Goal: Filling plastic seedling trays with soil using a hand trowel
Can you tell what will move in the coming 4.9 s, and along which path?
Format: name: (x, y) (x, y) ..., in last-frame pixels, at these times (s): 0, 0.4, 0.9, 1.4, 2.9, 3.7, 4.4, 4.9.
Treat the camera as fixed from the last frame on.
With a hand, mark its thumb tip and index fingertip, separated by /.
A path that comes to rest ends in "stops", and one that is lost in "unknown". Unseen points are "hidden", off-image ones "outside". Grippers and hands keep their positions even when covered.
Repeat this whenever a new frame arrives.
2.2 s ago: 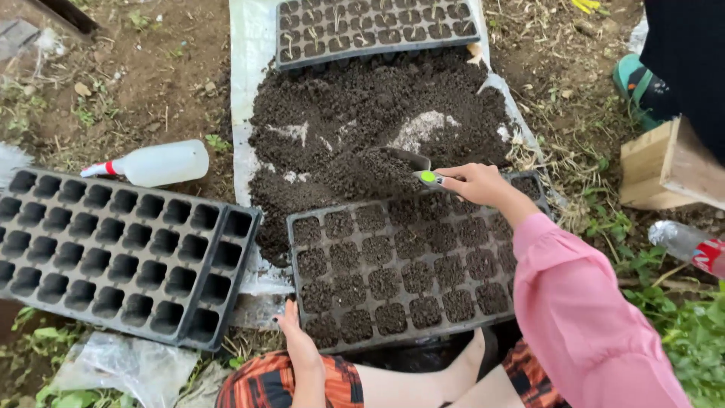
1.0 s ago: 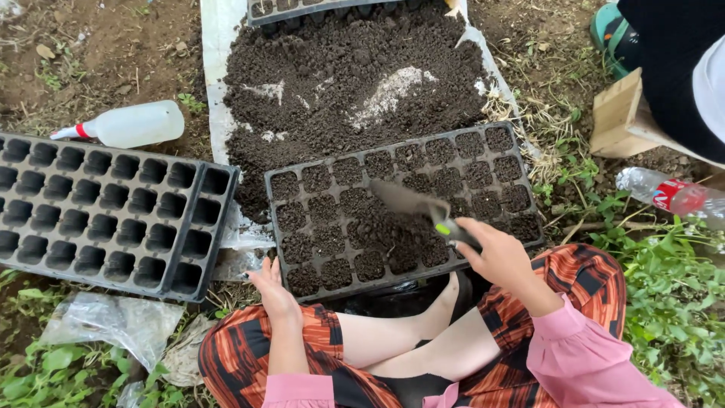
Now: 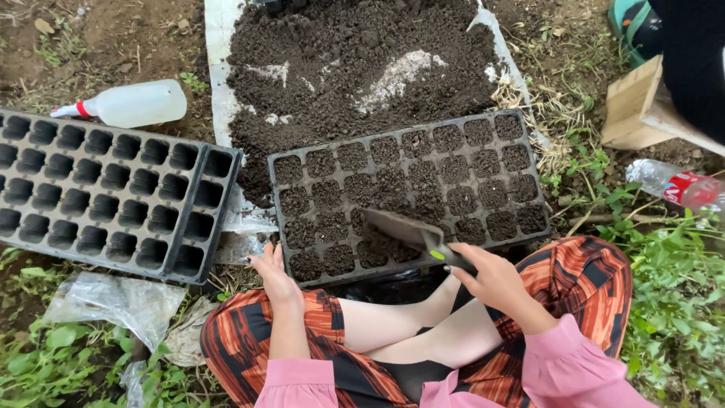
hand trowel with green and black handle: (423, 240) (416, 239) (420, 205) (398, 214) (436, 250) (446, 223) (519, 202) (519, 200)
left hand: (249, 259)/(267, 246) (248, 260)/(267, 246) (246, 261)/(266, 248) (246, 262)/(265, 247) (250, 260)/(268, 241) (345, 256)/(343, 238) (415, 253)/(412, 249) (407, 247)/(405, 248)
right hand: (454, 267)/(447, 247) (448, 266)/(441, 245) (442, 240)/(443, 215) (430, 249)/(419, 220) (447, 299)/(455, 274) (471, 269)/(468, 246) (526, 241)/(520, 230) (525, 239)/(520, 229)

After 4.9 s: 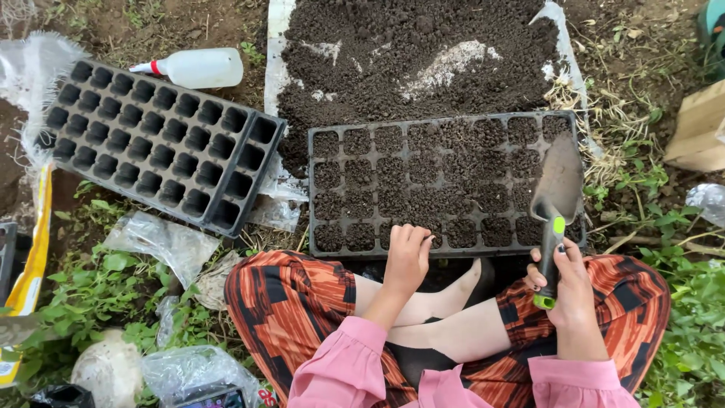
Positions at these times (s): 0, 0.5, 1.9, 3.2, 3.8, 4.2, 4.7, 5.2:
hand trowel with green and black handle: (557, 207) (554, 207) (555, 203) (468, 151) (493, 129) (406, 186) (485, 234) (422, 188)
left hand: (431, 237)/(429, 238) (423, 237)/(423, 240) (274, 214)/(274, 206) (279, 211)/(284, 202) stops
right hand: (558, 249)/(554, 238) (553, 246)/(552, 240) (540, 241)/(559, 227) (463, 191)/(477, 167) (487, 162)/(506, 143) (424, 224)/(422, 196) (469, 276)/(492, 257) (428, 226)/(436, 225)

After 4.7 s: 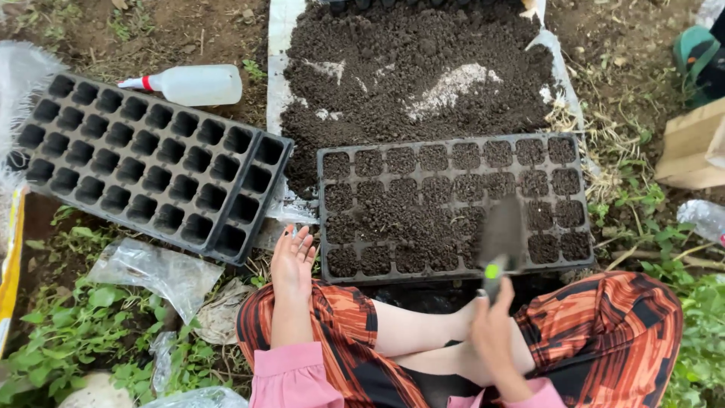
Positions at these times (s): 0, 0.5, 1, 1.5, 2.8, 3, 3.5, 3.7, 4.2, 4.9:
hand trowel with green and black handle: (496, 254) (432, 209) (400, 235) (371, 240) (435, 222) (407, 262) (492, 189) (416, 204) (437, 178) (441, 214)
left hand: (286, 234)/(291, 226) (285, 235)/(290, 227) (282, 236)/(288, 229) (278, 236)/(287, 230) (269, 234)/(282, 229) (266, 238)/(283, 231) stops
right hand: (484, 297)/(503, 276) (441, 248)/(446, 245) (412, 276)/(428, 270) (401, 274)/(391, 243) (466, 254)/(455, 225) (448, 286)/(432, 261) (513, 215)/(508, 190) (445, 236)/(435, 206) (459, 207)/(454, 180) (469, 241)/(459, 213)

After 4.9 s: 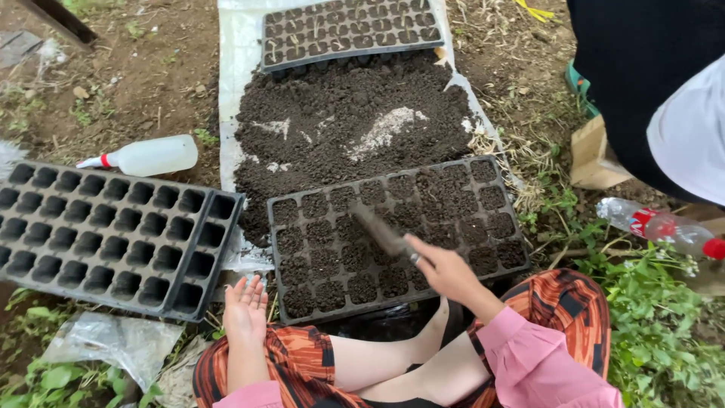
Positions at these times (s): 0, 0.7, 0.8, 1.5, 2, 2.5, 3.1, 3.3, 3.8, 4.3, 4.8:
hand trowel with green and black handle: (390, 239) (396, 287) (413, 260) (432, 253) (433, 239) (433, 208) (511, 234) (514, 244) (467, 226) (418, 165) (442, 225)
right hand: (418, 260)/(405, 236) (436, 304)/(415, 284) (449, 277)/(431, 258) (463, 275)/(448, 249) (458, 273)/(452, 245) (451, 236)/(448, 213) (498, 265)/(512, 262) (495, 270)/(512, 261) (443, 252)/(458, 245) (419, 197)/(428, 178) (427, 257)/(447, 245)

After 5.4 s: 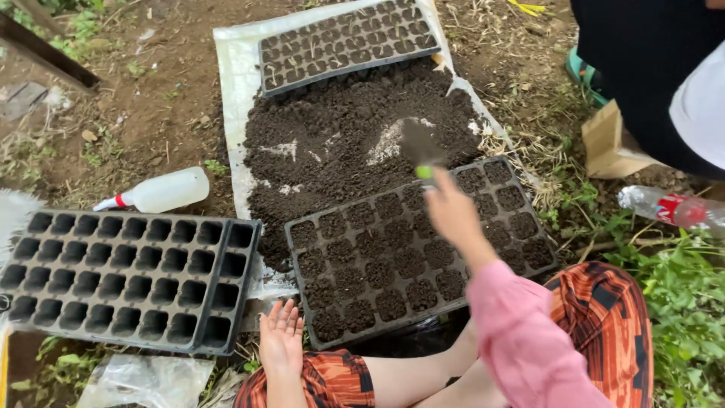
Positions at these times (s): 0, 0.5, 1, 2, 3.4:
hand trowel with green and black handle: (421, 159) (444, 253) (372, 185) (305, 198) (340, 188)
left hand: (260, 316)/(279, 304) (269, 309)/(281, 299) (270, 313)/(276, 304) (266, 316)/(279, 306) (236, 339)/(247, 330)
right hand: (432, 189)/(428, 171) (441, 292)/(449, 271) (385, 218)/(382, 188) (308, 217)/(313, 204) (358, 199)/(355, 186)

